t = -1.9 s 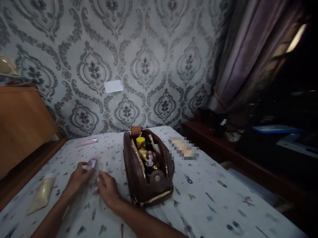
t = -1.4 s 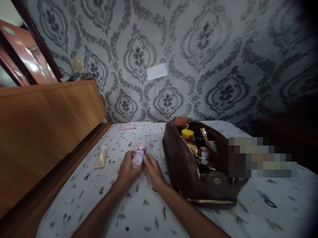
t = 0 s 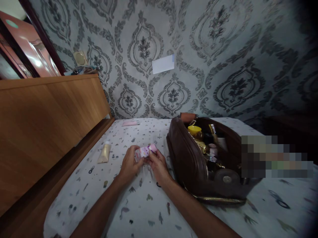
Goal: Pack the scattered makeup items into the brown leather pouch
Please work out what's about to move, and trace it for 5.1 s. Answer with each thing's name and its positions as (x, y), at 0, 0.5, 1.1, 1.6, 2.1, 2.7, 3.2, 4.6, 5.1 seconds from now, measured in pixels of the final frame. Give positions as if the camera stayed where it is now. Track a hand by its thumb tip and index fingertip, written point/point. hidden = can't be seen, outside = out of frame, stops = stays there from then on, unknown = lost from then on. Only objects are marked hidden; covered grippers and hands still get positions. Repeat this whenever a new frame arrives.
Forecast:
left hand: (142, 158)/(140, 149) (141, 156)/(141, 150) (140, 153)/(142, 150) (140, 157)/(142, 151) (140, 158)/(142, 153) (136, 150)/(134, 147) (136, 146)/(132, 144) (144, 147)/(138, 147) (148, 152)/(145, 142)
right hand: (149, 150)/(149, 149) (150, 150)/(149, 150) (150, 150)/(149, 150) (150, 151)/(152, 148) (150, 152)/(151, 148) (154, 149)/(149, 149) (158, 147)/(147, 151) (151, 151)/(147, 145) (146, 154)/(145, 148)

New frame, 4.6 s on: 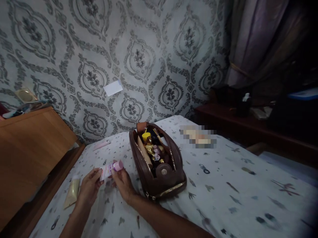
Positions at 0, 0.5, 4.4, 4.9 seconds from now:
white and purple floral tube: (111, 170) (113, 169) (167, 153) (166, 153)
left hand: (104, 169)/(102, 170) (107, 172)/(107, 163) (164, 150)/(161, 150) (164, 150)/(161, 149)

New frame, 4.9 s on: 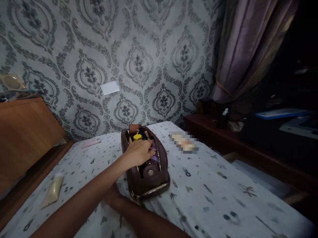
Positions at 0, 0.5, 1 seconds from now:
left hand: (153, 151)/(150, 150) (119, 140)/(121, 139) (93, 176)/(95, 175)

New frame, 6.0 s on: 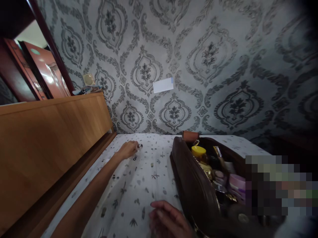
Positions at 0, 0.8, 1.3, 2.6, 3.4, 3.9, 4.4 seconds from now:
pale pink tube with silver cap: (136, 146) (152, 201) (150, 205) (152, 206) (150, 207) (149, 206) (153, 205)
silver tube cap: hidden (140, 172) (138, 175) (136, 179) (133, 183) (132, 182) (128, 175)
left hand: (137, 150)/(138, 149) (139, 169)/(145, 167) (136, 172)/(143, 172) (135, 178)/(142, 177) (134, 178)/(136, 183) (128, 172)/(135, 182) (125, 168)/(129, 178)
right hand: (158, 207)/(152, 205) (159, 210)/(153, 204) (152, 218)/(151, 210) (152, 218)/(151, 205) (150, 221)/(148, 205) (151, 219)/(150, 204) (152, 219)/(152, 203)

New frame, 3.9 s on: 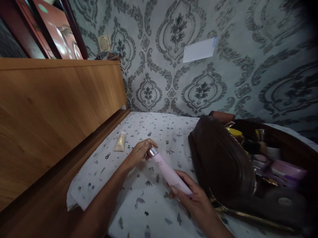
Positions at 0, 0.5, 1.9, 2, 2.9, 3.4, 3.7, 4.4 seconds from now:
silver tube cap: (153, 151) (149, 145) (156, 150) stops
left hand: (151, 141)/(155, 152) (147, 138)/(148, 148) (156, 148)/(161, 147) (155, 149)/(162, 145) (156, 146)/(159, 145) (157, 148)/(158, 145) (154, 144)/(157, 142) (157, 148)/(159, 147)
right hand: (170, 184)/(168, 173) (171, 184)/(169, 172) (172, 182)/(169, 171) (173, 181)/(169, 170) (173, 182)/(168, 170) (175, 180)/(168, 171) (177, 179)/(169, 170) (180, 177)/(170, 172)

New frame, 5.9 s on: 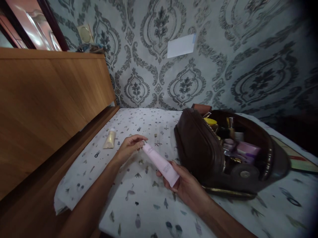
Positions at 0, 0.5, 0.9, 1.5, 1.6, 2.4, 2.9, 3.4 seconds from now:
pale pink tube with silver cap: (160, 163) (160, 162) (158, 159) (160, 161) (160, 161) (162, 153) (206, 135) hidden
silver tube cap: (144, 143) (143, 142) (143, 141) (145, 141) (146, 141) (158, 128) (206, 102) hidden
left hand: (145, 141)/(148, 140) (144, 142)/(146, 139) (143, 140)/(145, 137) (147, 142)/(148, 136) (149, 144)/(150, 137) (166, 147)/(161, 140) (227, 121)/(190, 100) unknown
right hand: (168, 159)/(163, 164) (170, 157)/(162, 162) (167, 166)/(160, 157) (161, 174)/(166, 155) (162, 175)/(166, 155) (164, 174)/(164, 157) (165, 174)/(162, 159) (163, 173)/(159, 165)

